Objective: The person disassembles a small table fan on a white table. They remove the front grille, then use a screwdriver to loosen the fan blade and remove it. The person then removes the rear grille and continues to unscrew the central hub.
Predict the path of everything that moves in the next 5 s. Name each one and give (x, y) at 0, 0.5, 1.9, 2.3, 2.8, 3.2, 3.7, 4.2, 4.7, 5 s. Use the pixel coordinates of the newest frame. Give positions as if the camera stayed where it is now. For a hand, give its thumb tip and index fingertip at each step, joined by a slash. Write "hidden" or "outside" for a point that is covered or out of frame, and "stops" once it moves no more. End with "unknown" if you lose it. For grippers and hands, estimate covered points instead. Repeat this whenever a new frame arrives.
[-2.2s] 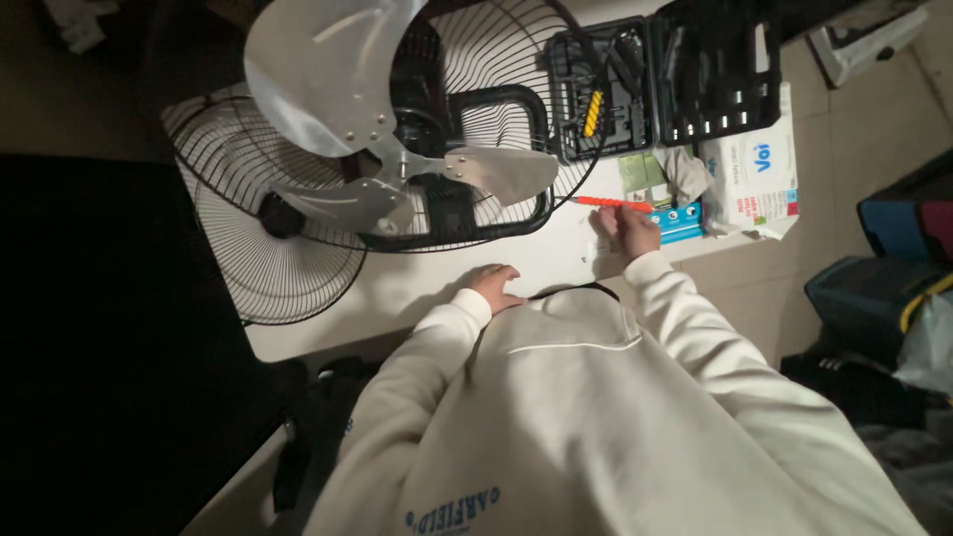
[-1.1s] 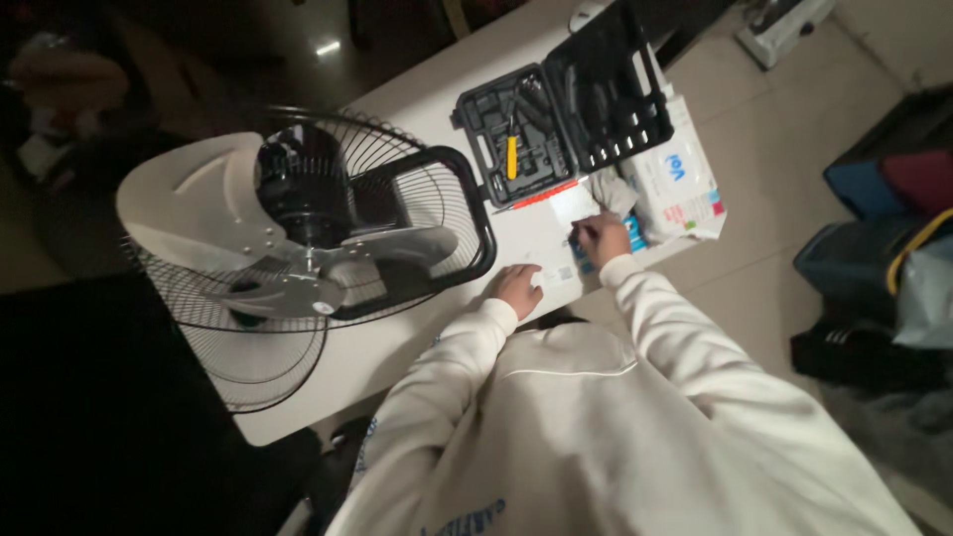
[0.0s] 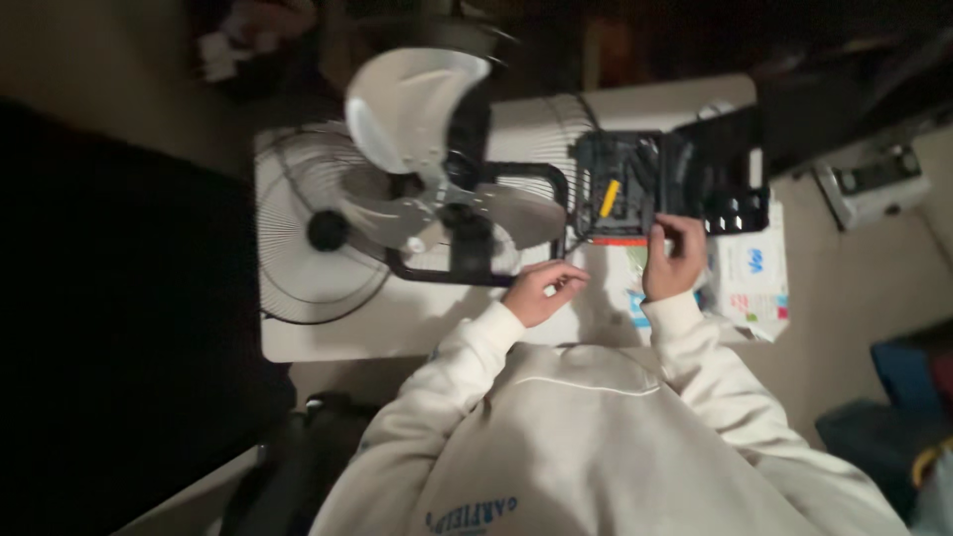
silver three-blade fan propeller: (441, 195) (399, 207) (407, 208) (375, 232) (280, 279) (217, 331) (284, 275) (320, 284) (301, 271) (302, 262)
left hand: (575, 285)/(581, 277) (416, 223)/(392, 200) (415, 216)/(401, 208) (383, 234)/(368, 229) (265, 284)/(250, 285) (220, 339)/(222, 336) (282, 275)/(281, 273) (299, 262)/(299, 256) (301, 257)/(289, 256) (302, 253)/(297, 254)
right hand: (654, 229)/(657, 222) (447, 224)/(444, 186) (429, 220)/(435, 215) (402, 247)/(399, 224) (412, 247)/(409, 239) (387, 303)/(382, 300) (352, 329)/(335, 327) (347, 328)/(339, 324) (352, 321)/(344, 317) (343, 328)/(336, 323)

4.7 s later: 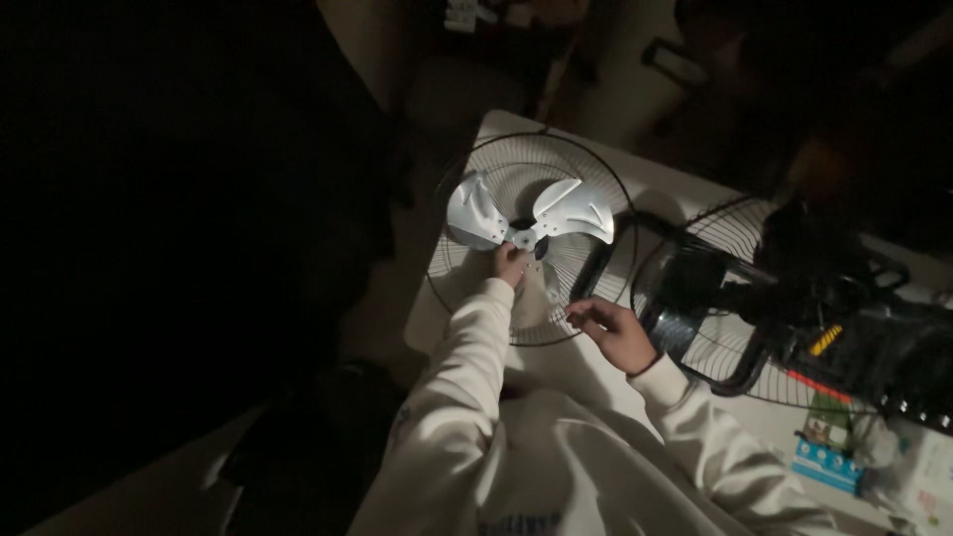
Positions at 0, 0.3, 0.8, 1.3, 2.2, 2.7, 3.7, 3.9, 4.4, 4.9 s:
silver three-blade fan propeller: (523, 240) (522, 230) (516, 218) (512, 231) (522, 234) (534, 230) stops
left hand: (535, 229)/(520, 220) (529, 224)/(523, 221) (496, 233)/(511, 217) (503, 243)/(504, 240) (522, 240)/(521, 226) (581, 228)/(574, 219) (756, 284)/(782, 255) (758, 283)/(785, 257) (760, 274)/(789, 264) (754, 274)/(802, 251)
right hand: (579, 319)/(571, 310) (575, 322)/(567, 313) (579, 307)/(570, 294) (571, 320)/(564, 311) (587, 327)/(581, 318) (713, 342)/(711, 336) (857, 368)/(895, 348) (799, 314)/(831, 287) (776, 297)/(808, 265) (775, 300)/(785, 272)

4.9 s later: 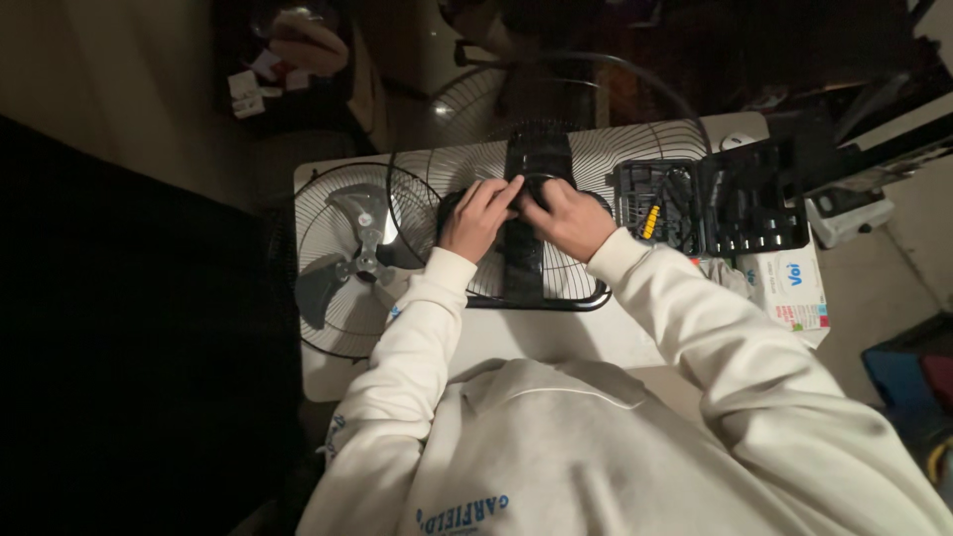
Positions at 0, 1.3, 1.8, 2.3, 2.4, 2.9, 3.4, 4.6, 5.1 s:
left hand: (510, 212)/(521, 176) (528, 224)/(517, 199) (502, 217)/(500, 209) (501, 213)/(500, 191) (500, 215)/(500, 193) (502, 220)/(503, 192) (498, 227)/(504, 210) (513, 223)/(506, 209) (514, 222)/(509, 203)
right hand: (536, 225)/(524, 199) (550, 209)/(525, 179) (537, 219)/(525, 202) (531, 223)/(521, 206) (533, 231)/(523, 214) (528, 226)/(519, 211) (529, 228)/(523, 211) (522, 219)/(514, 200) (525, 208)/(519, 185)

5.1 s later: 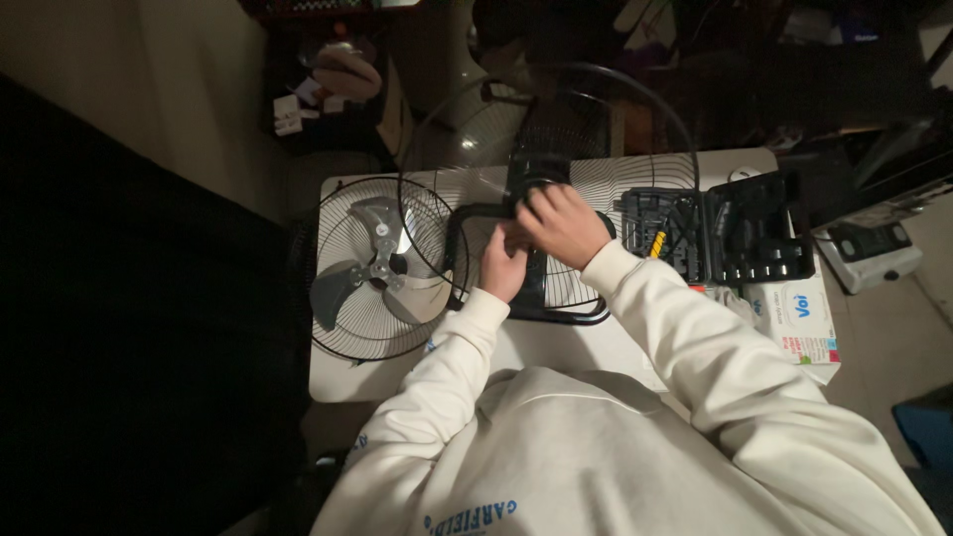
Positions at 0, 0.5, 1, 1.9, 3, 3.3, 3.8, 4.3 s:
black plastic locking nut: (529, 208) (533, 205) (529, 206) (530, 205) (526, 210) (530, 206) (542, 212) (548, 214)
left hand: (523, 242)/(519, 224) (520, 242)/(516, 219) (521, 242)/(521, 221) (520, 240)/(517, 214) (518, 240)/(514, 213) (520, 244)/(510, 205) (522, 242)/(516, 218) (536, 235)/(528, 210)
right hand: (532, 228)/(528, 205) (539, 228)/(530, 197) (535, 234)/(525, 214) (537, 227)/(526, 204) (533, 236)/(524, 198) (544, 232)/(538, 195) (567, 233)/(569, 200) (558, 241)/(564, 200)

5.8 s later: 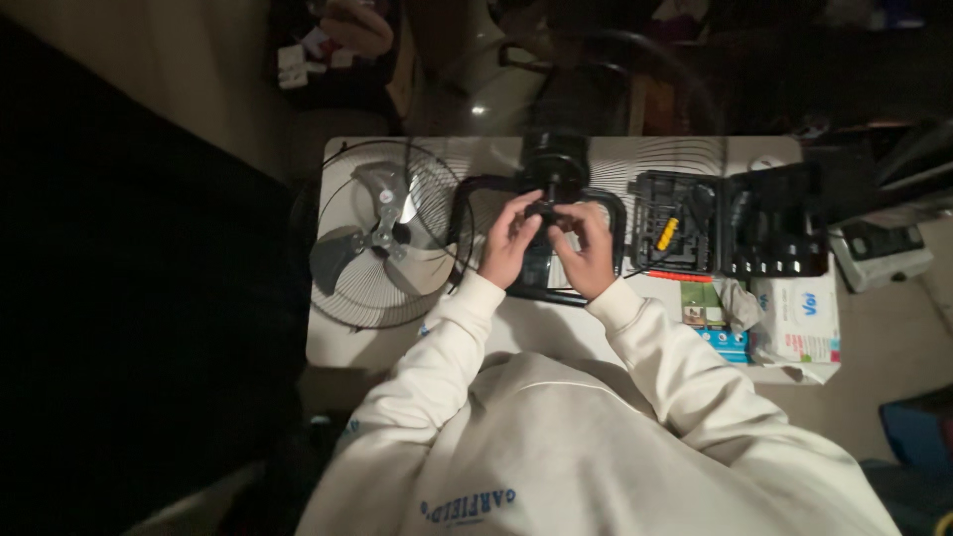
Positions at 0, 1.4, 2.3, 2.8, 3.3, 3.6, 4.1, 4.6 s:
black wire rear fan grille with handle: (555, 164) (555, 164) (557, 188) (532, 199) (393, 221) (360, 237) (366, 237) (381, 243)
black plastic locking nut: (545, 213) (371, 241) (372, 234) (372, 234) (372, 234) hidden hidden hidden
left hand: (535, 221)/(537, 203) (366, 242)/(356, 236) (407, 192)/(433, 182) (374, 208)/(403, 201) (259, 259)/(279, 248) (241, 277)/(252, 269) (261, 267)/(259, 258) (290, 261)/(260, 241)
right hand: (551, 230)/(556, 210) (438, 294)/(430, 288) (675, 227)/(720, 210) (678, 232)/(708, 204) (522, 237)/(528, 185) (456, 220)/(450, 182) (444, 210)/(443, 188) (466, 234)/(470, 210)

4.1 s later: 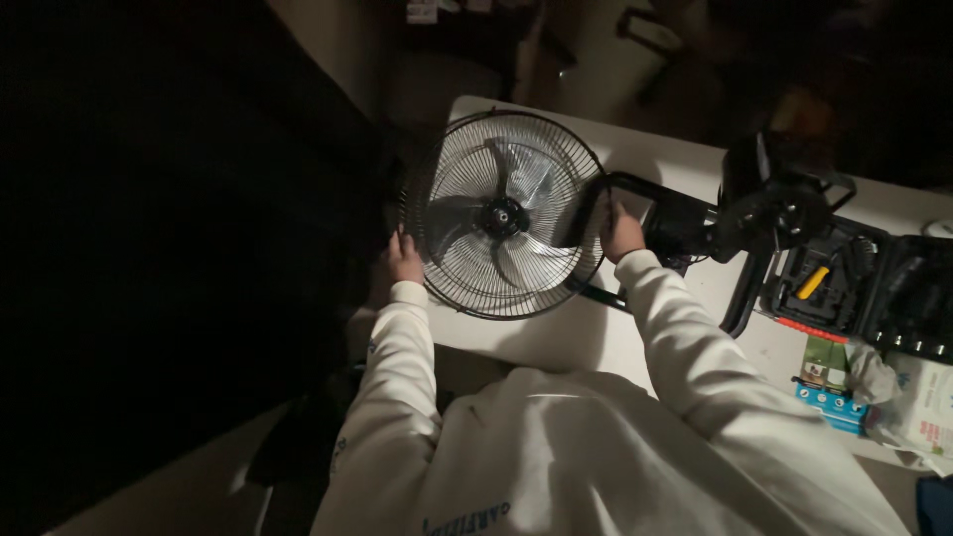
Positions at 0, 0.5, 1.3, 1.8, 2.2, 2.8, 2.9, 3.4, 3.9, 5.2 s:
orange screwdriver: (809, 331) (809, 331) (809, 331) (809, 331) (809, 331) (801, 377) (796, 379) (811, 384) (786, 375) (800, 364)
left hand: (406, 225)/(401, 213) (436, 227)/(416, 201) (772, 322)/(786, 304) (768, 388)/(784, 366) (782, 378)/(808, 358) (787, 377)/(788, 369) (778, 382)/(780, 373) (782, 378)/(809, 373) (789, 340)/(813, 319) (791, 284)/(795, 271)
right hand: (602, 217)/(608, 193) (622, 250)/(634, 227) (759, 357)/(757, 348) (824, 427)/(828, 424) (821, 444)/(835, 419) (823, 444)/(826, 436) (832, 443)/(835, 433) (844, 408)/(836, 378) (816, 391)/(823, 369) (827, 372)/(844, 352)

